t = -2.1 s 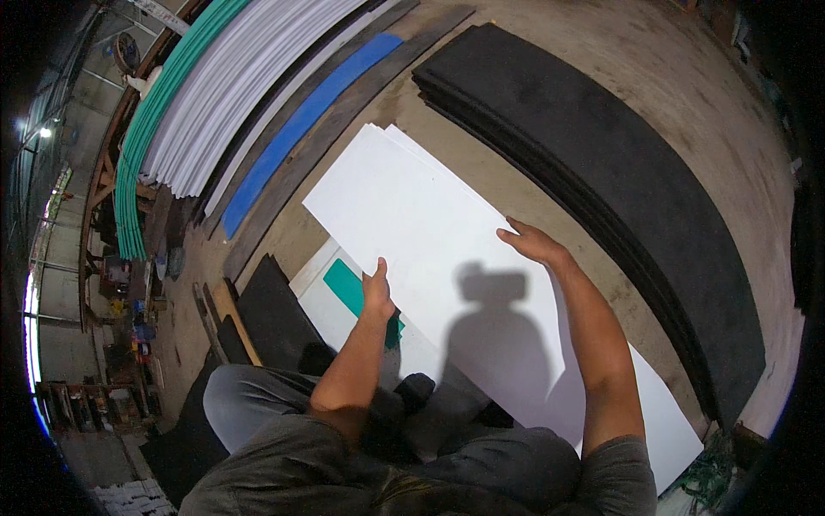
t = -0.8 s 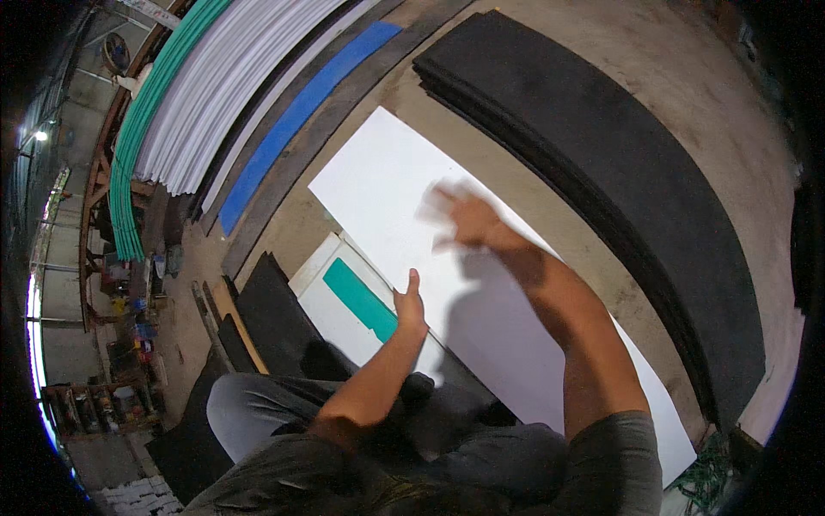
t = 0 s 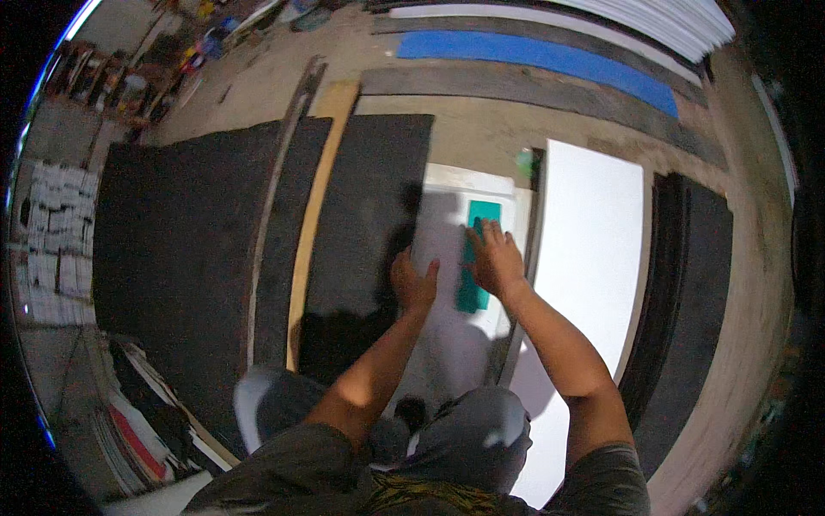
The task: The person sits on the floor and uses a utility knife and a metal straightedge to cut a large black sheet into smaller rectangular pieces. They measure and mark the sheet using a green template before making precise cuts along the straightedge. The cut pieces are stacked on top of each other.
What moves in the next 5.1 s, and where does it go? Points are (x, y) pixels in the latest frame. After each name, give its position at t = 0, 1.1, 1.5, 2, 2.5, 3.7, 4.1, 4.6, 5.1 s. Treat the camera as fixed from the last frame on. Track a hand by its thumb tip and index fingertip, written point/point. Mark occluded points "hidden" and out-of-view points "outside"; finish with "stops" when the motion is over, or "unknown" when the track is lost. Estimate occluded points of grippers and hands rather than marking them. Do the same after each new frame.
long textured off-white sheet: hidden hidden hidden hidden hidden (552, 356) (560, 368) (538, 420) (532, 406)
left hand: (438, 260)/(404, 247) (371, 305)/(339, 294) (334, 296)/(316, 289) (501, 315)/(525, 278) (511, 352)/(554, 343) (543, 311)/(514, 265) (543, 289)/(518, 248) (549, 279)/(533, 239) (545, 294)/(546, 245)
right hand: (471, 263)/(473, 227) (324, 282)/(298, 271) (320, 274)/(301, 257) (524, 295)/(561, 271) (503, 395)/(542, 389) (601, 396)/(602, 398) (579, 450)/(587, 453) (577, 445)/(583, 447) (523, 490)/(526, 510)

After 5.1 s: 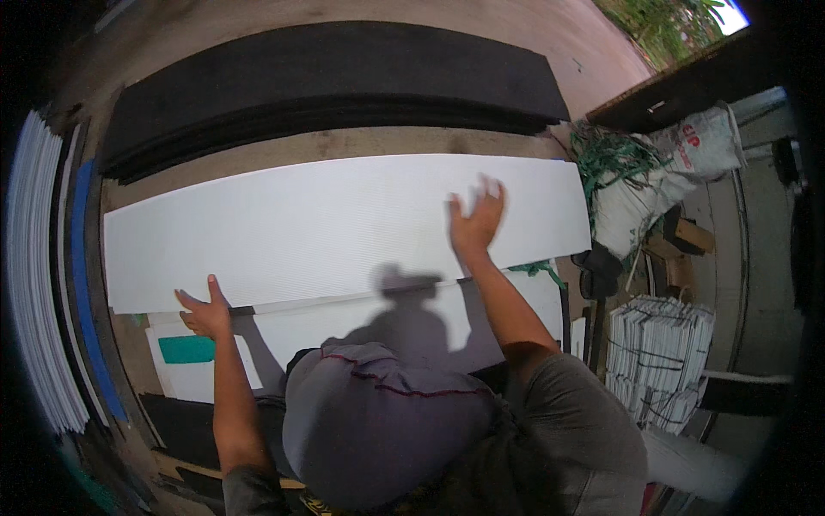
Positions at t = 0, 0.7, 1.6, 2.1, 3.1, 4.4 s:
long textured off-white sheet: (355, 228) (297, 227) (230, 243) (227, 244) (138, 264) (138, 264)
left hand: (215, 279)/(177, 295) (269, 280)/(225, 259) (206, 286)/(197, 302) (197, 279)/(185, 299) (220, 277)/(201, 271) (392, 412)/(398, 422)
right hand: (452, 199)/(483, 180) (543, 219)/(569, 217) (416, 160)/(425, 143) (404, 151)/(413, 142) (210, 263)/(192, 248) (204, 341)/(186, 345)

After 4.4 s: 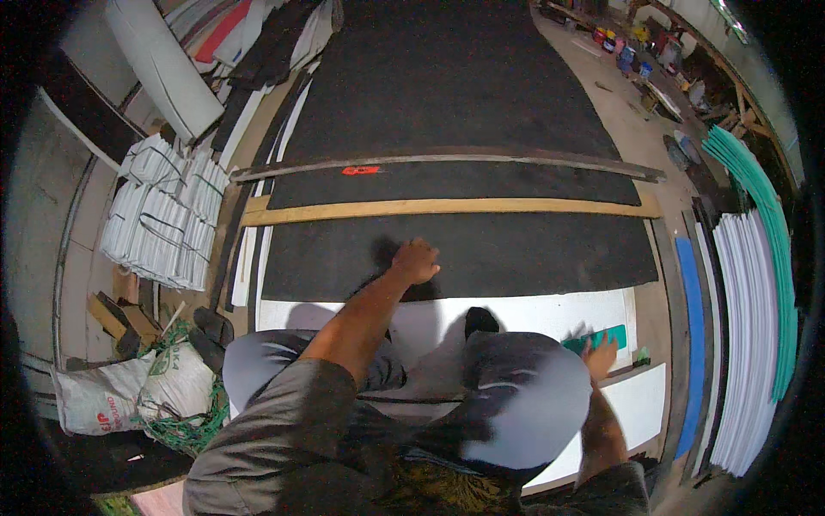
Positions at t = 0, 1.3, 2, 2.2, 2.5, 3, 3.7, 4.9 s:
long metal straightedge: (451, 155) (451, 155) (451, 155) (451, 155) (451, 155) (442, 210) (434, 157) (444, 141)
large black sheet: (438, 90) (441, 86) (443, 118) (445, 124) (444, 126) (428, 78) stops
left hand: (436, 268)/(432, 254) (403, 205)/(407, 187) (407, 253)/(413, 230) (408, 258)/(415, 235) (411, 278)/(418, 256) (437, 288)/(454, 269) (449, 288)/(461, 267) (439, 285)/(452, 268)
right hand: (590, 339)/(607, 332) (511, 200)/(505, 182) (518, 252)/(505, 230) (520, 253)/(507, 232) (512, 279)/(508, 252) (501, 209)/(486, 194) (496, 150)/(488, 136) (507, 250)/(507, 222)

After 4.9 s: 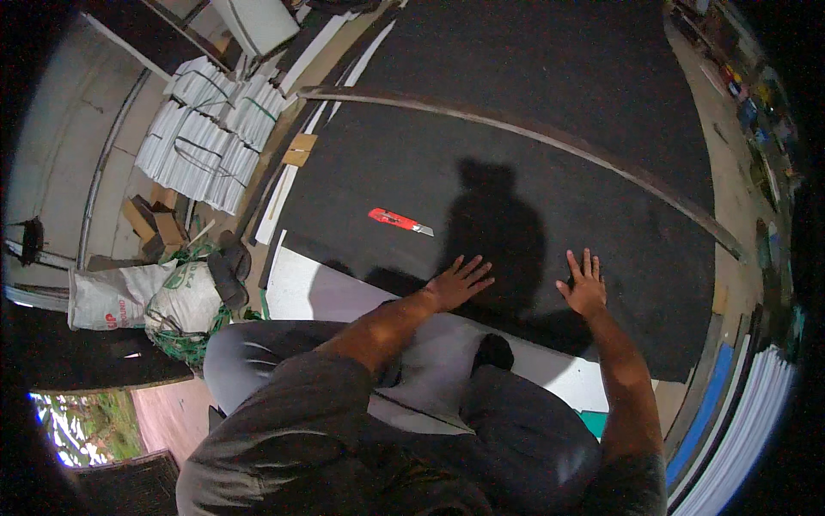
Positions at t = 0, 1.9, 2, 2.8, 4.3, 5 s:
green rectangular template: (594, 422) (502, 216) (476, 205) (283, 180) (300, 195) (316, 191)
left hand: (470, 291)/(492, 278) (491, 195)/(496, 180) (475, 188)/(480, 175) (306, 233)/(313, 233) (289, 228)/(296, 230) (309, 198)/(307, 209)
right hand: (557, 284)/(571, 252) (549, 222)/(499, 164) (537, 212)/(480, 156) (333, 190)/(295, 183) (323, 181)/(322, 159) (329, 184)/(331, 163)

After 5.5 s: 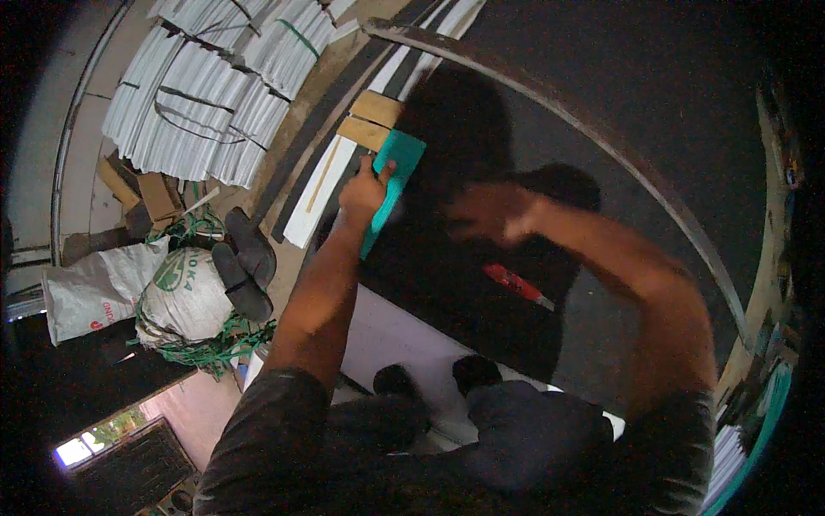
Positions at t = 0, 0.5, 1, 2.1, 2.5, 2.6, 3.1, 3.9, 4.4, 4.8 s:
green rectangular template: (391, 187) (391, 190) (389, 188) (392, 189) (395, 192) (392, 193) (392, 191) (399, 187) (472, 256) (628, 421)
red utility knife: (517, 285) (470, 259) (416, 128) (412, 131) (422, 123) (417, 127) (409, 129) (462, 137) (573, 229) (712, 426)
left hand: (394, 163)/(371, 159) (393, 166)/(379, 139) (396, 168)/(385, 143) (397, 167)/(387, 142) (405, 191)/(380, 166) (413, 196)/(380, 168) (414, 198)/(379, 168) (417, 193)/(382, 169) (488, 266)/(459, 230) (598, 425)/(572, 377)
right hand: (486, 236)/(451, 235) (491, 252)/(475, 242) (439, 152)/(413, 129) (433, 152)/(411, 134) (442, 144)/(419, 126) (441, 146)/(419, 129) (431, 150)/(411, 131) (473, 160)/(467, 133) (535, 253)/(558, 246) (674, 427)/(667, 431)

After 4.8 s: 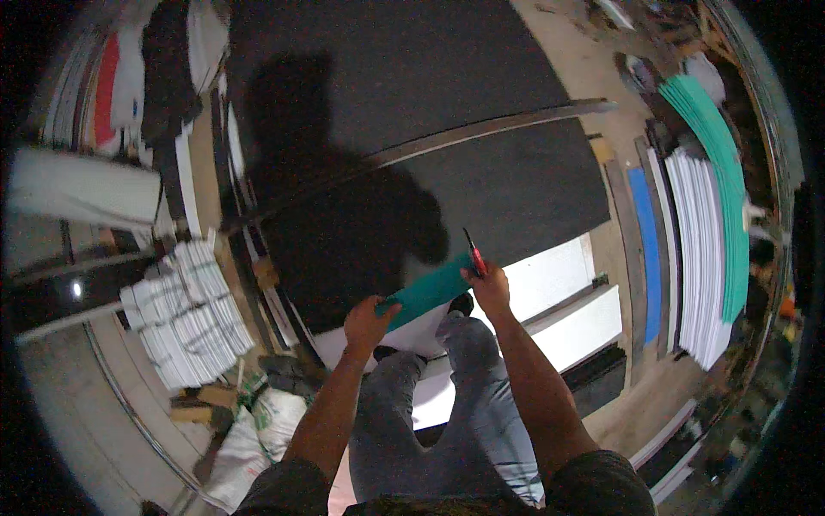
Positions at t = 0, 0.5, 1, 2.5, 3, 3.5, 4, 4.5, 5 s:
green rectangular template: (425, 293) (518, 251) (560, 203) (587, 191) stops
red utility knife: (477, 258) (569, 243) (599, 221) (596, 228) (597, 225) (599, 222) (595, 229) (604, 230) (584, 159)
left hand: (403, 307)/(382, 299) (491, 250)/(468, 233) (538, 181)/(525, 168) (588, 170)/(591, 170) (589, 170)/(591, 170) (587, 169)/(591, 170) (587, 169)/(592, 172) (586, 179)/(590, 186) (585, 180)/(589, 187)
right hand: (468, 271)/(479, 271) (558, 250)/(561, 259) (590, 217)/(588, 233) (596, 221)/(591, 231) (597, 221)/(592, 228) (600, 218)/(595, 225) (595, 222)/(589, 230) (604, 222)/(599, 233) (571, 161)/(586, 164)

